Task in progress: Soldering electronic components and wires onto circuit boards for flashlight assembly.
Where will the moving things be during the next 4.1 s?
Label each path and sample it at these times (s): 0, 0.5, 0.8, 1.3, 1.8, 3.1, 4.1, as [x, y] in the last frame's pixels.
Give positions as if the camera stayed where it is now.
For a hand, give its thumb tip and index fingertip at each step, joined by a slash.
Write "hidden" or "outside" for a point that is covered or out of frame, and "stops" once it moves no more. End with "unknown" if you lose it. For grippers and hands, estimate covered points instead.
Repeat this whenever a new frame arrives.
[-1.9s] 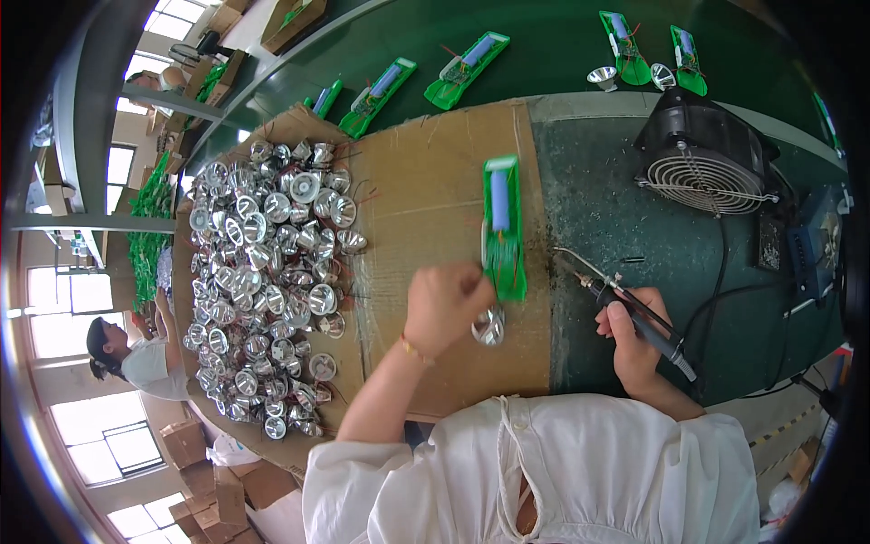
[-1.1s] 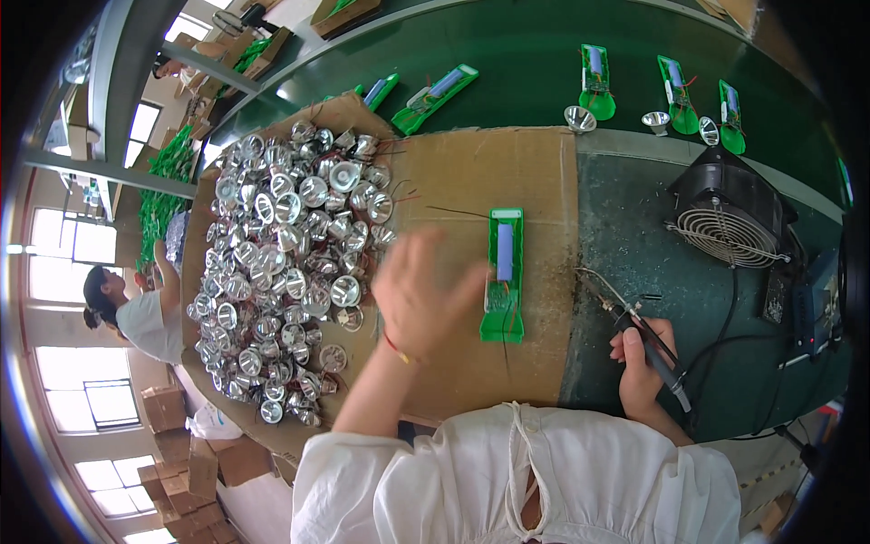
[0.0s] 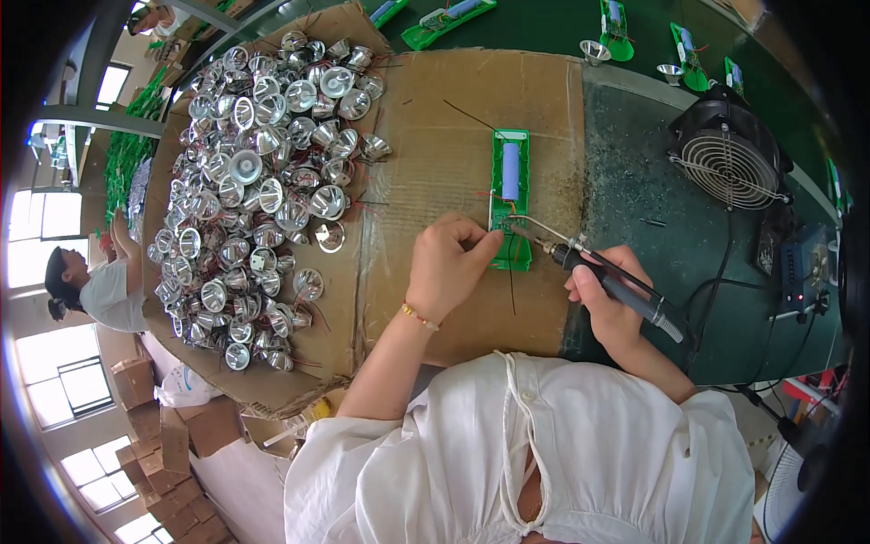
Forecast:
soldering iron with solder feed tube: [608, 282] [625, 277] [614, 281] [622, 275] [640, 286] [629, 291] [648, 278]
green flashlight housing with battery: [510, 199] [509, 198] [508, 199] [506, 194] [510, 203] [507, 201] [593, 13]
green flashlight housing with battery: [449, 20] [449, 20] [449, 20] [449, 20] [449, 20] [449, 20] [509, 7]
silver LED reflector with wires: hidden hidden hidden hidden [459, 286] [465, 263] [554, 32]
left hand: [494, 236]/[482, 241] [494, 233]/[479, 243] [494, 234]/[479, 246] [493, 230]/[478, 243] [475, 245]/[475, 237] [488, 249]/[482, 251] [490, 31]/[484, 10]
right hand: [578, 267]/[585, 261] [597, 261]/[602, 255] [583, 265]/[588, 261] [598, 259]/[602, 253] [616, 264]/[616, 259] [603, 273]/[608, 266] [623, 254]/[628, 252]

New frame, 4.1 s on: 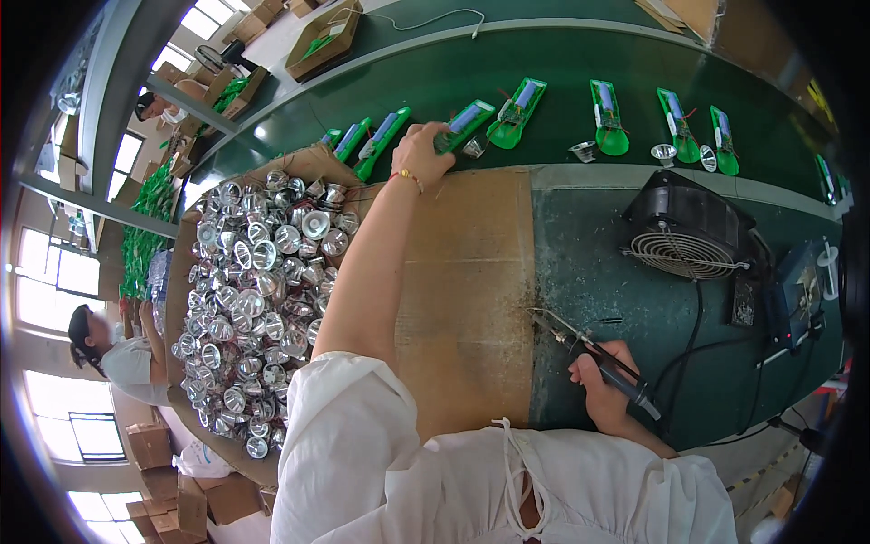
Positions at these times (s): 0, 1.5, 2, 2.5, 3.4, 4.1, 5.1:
soldering iron with solder feed tube: [609, 370] [607, 368] [574, 394] [577, 395] [592, 387] [586, 393] [572, 383]
green flashlight housing with battery: [462, 125] [482, 322] stops
silver LED reflector with wires: hidden [331, 344] hidden hidden hidden [460, 372] [464, 389]
silver LED reflector with wires: hidden [362, 320] [420, 311] stops
left hand: [452, 147]/[445, 124] [313, 324]/[310, 318] [467, 361]/[462, 361] [471, 361]/[464, 361] [458, 374]/[444, 367] [455, 354]/[452, 353] [466, 363]/[462, 365]
right hand: [582, 353]/[589, 349] [584, 354]/[589, 348] [543, 389]/[555, 377] [549, 387]/[559, 377] [558, 375]/[565, 368] [555, 383]/[562, 375] [536, 370]/[545, 365]

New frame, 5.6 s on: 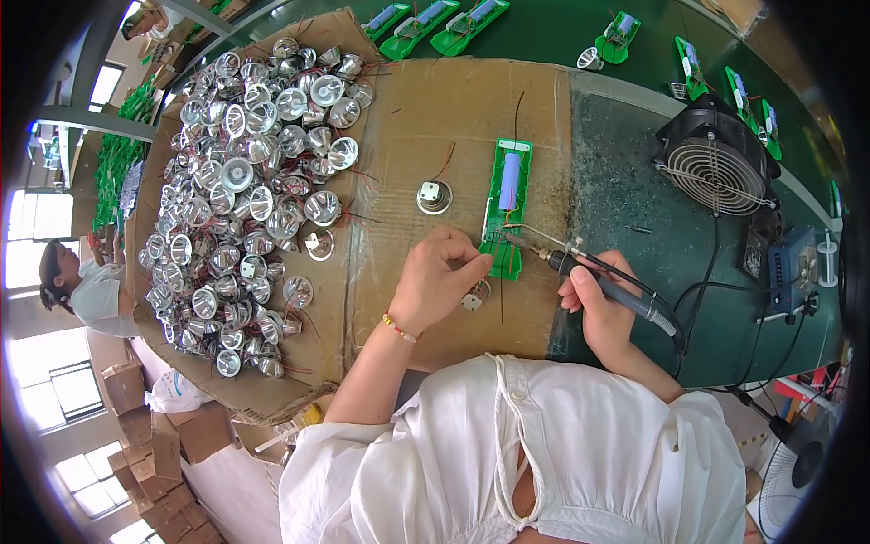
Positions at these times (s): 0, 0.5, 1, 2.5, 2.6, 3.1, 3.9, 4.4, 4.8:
soldering iron with solder feed tube: [609, 288] [630, 294] [648, 291] [642, 282] [641, 278] [627, 292] [608, 297] [615, 298] [616, 298]
green flashlight housing with battery: [507, 208] [507, 209] [604, 35] stops
green flashlight housing with battery: [469, 24] [469, 24] [469, 24] [469, 24] [469, 24] [469, 24] [502, 211] stops
silver LED reflector with wires: [474, 295] [475, 296] [588, 68] stops
silver LED reflector with wires: [434, 197] [434, 197] [434, 197] hidden hidden [467, 272] hidden hidden hidden
left hand: [484, 259]/[479, 264] [483, 260]/[477, 266] [469, 248]/[467, 245] [438, 194]/[430, 195] [428, 197]/[420, 204] [470, 229]/[467, 231] [482, 241]/[474, 252] [485, 251]/[473, 250] [482, 244]/[474, 245]
right hand: [576, 267]/[579, 265] [604, 273]/[609, 267] [625, 267]/[627, 266] [615, 255]/[619, 255] [619, 255]/[621, 257] [597, 269]/[601, 264] [575, 278]/[584, 274] stops

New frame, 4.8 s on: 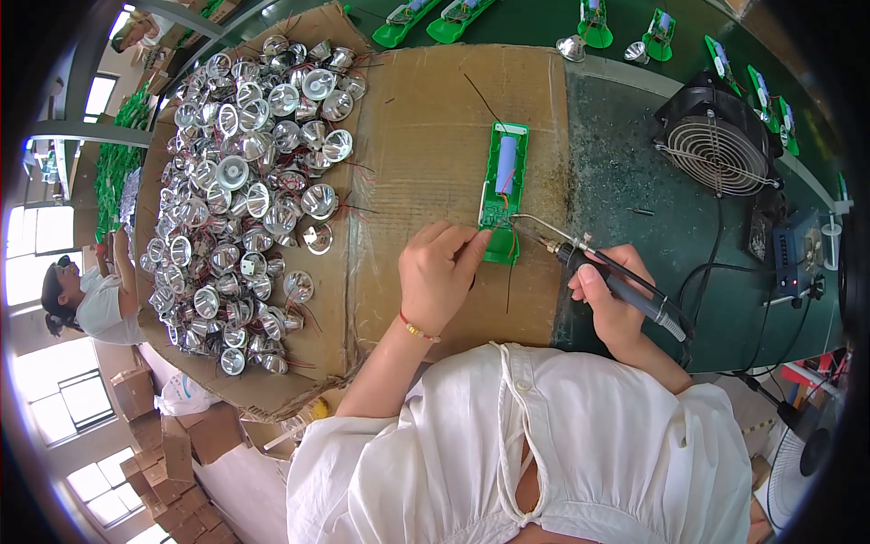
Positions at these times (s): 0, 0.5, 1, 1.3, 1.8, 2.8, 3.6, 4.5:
right hand: [583, 265]/[590, 259] [580, 265]/[586, 258] [590, 263]/[594, 257] [585, 262]/[592, 257] [579, 258]/[585, 255] [589, 262]/[594, 255] [577, 256]/[582, 252] [607, 255]/[613, 252]

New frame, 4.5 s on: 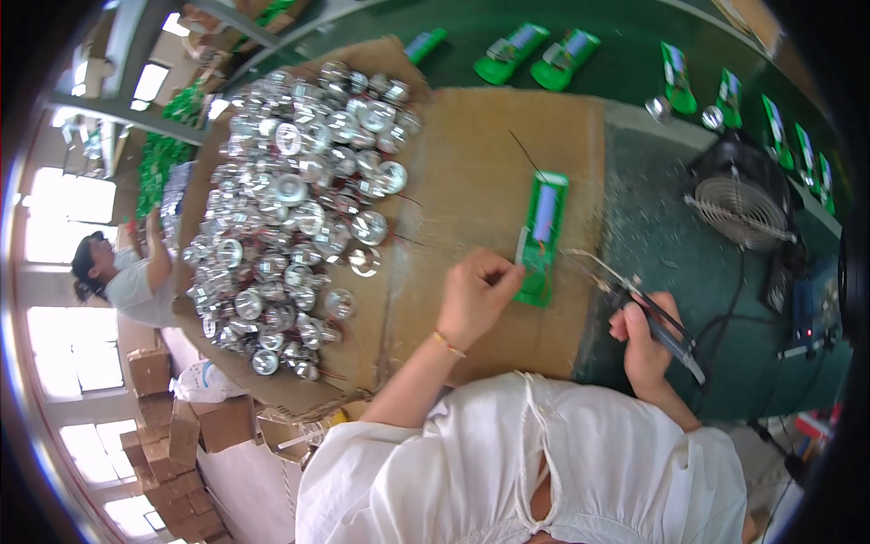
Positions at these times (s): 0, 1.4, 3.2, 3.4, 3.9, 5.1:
soldering iron with solder feed tube: [650, 324] [671, 319] [667, 321] [641, 341] [624, 346] [623, 352]
green flashlight housing with battery: [541, 238] [651, 99] stops
green flashlight housing with battery: [564, 58] [564, 58] [564, 58] [564, 58] [542, 254] [543, 255]
silver LED reflector with wires: hidden hidden [487, 297] [490, 317] [507, 329] [507, 328]
left hand: [517, 270]/[510, 274] [514, 228]/[484, 238] [494, 272]/[491, 273] [501, 289]/[500, 288] [522, 292]/[514, 292] [521, 291]/[513, 293]
right hand: [630, 304]/[636, 302] [650, 294]/[652, 292] [646, 296]/[650, 291] [617, 323]/[624, 313] [596, 329]/[605, 324] [592, 336]/[603, 328]

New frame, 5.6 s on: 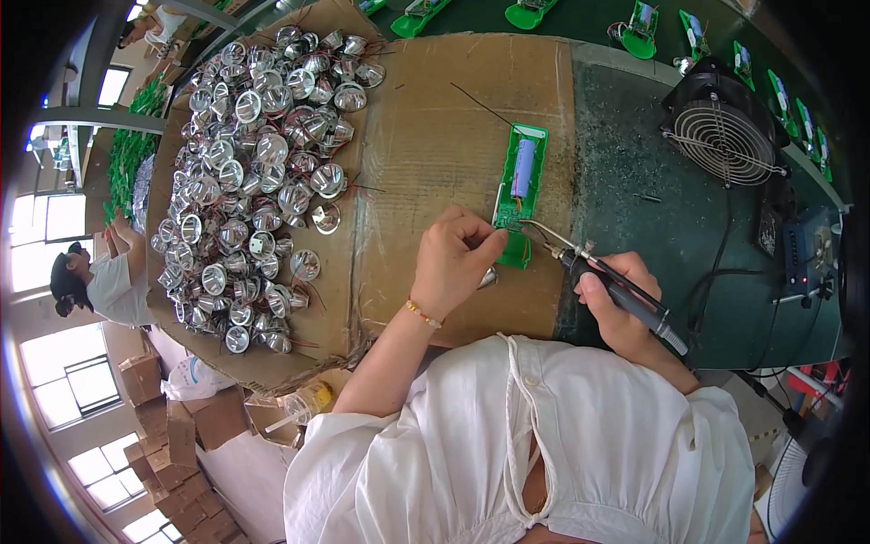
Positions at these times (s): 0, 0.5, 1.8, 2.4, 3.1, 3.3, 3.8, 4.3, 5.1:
soldering iron with solder feed tube: [621, 292] [627, 294] [632, 297] [620, 279] [623, 280] [621, 281] [632, 285] [669, 264] [655, 268]
green flashlight housing with battery: [519, 194] [519, 194] [518, 195] [520, 194] [520, 195] [522, 195] [525, 161] [528, 130] outside
green flashlight housing with battery: [530, 11] [530, 11] [530, 11] [530, 11] [530, 11] [530, 11] [530, 11] [530, 11] [565, 32]
silver LED reflector with wires: [488, 276] [488, 277] [477, 273] [486, 275] [487, 277] [488, 277] [489, 249] [489, 220] [506, 16]
left hand: [500, 234]/[490, 239] [500, 233]/[490, 239] [478, 233]/[474, 236] [488, 234]/[481, 242] stops
right hand: [586, 276]/[595, 266] [597, 274]/[605, 263] [600, 278]/[609, 267] [588, 260]/[594, 257] [593, 261]/[597, 257] [589, 260]/[595, 259] [598, 263]/[602, 257] [644, 235]/[648, 234] [622, 238]/[628, 237]

